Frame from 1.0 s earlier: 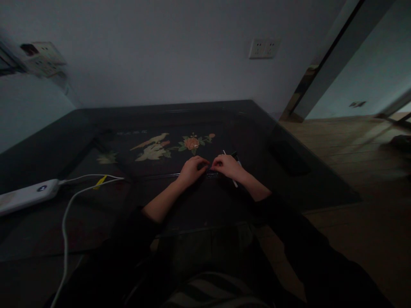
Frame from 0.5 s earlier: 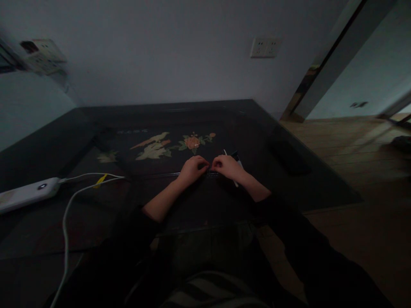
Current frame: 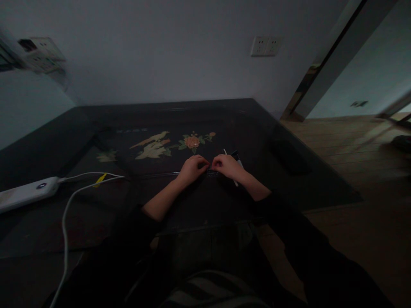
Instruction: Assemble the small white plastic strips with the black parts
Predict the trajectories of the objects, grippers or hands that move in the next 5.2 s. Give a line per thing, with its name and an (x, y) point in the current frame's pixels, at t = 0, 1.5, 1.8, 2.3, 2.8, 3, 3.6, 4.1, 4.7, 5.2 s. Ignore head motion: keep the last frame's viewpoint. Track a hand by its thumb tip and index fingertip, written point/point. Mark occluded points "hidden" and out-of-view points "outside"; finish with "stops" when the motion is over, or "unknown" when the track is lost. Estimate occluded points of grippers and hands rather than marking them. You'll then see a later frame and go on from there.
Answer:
left hand: (207, 166)/(209, 166) (211, 177)/(210, 166) (211, 176)/(211, 166) (211, 174)/(211, 165) (211, 174)/(211, 164) (211, 174)/(211, 164) (212, 174)/(211, 164) (211, 174)/(211, 164) (211, 173)/(211, 162) (212, 170)/(211, 155)
right hand: (213, 168)/(213, 169) (213, 169)/(212, 169) (213, 168)/(211, 168) (215, 167)/(211, 167) (216, 169)/(212, 168) (215, 170)/(211, 168) (214, 170)/(211, 169) (215, 169)/(211, 166) (217, 165)/(214, 161) (214, 170)/(209, 155)

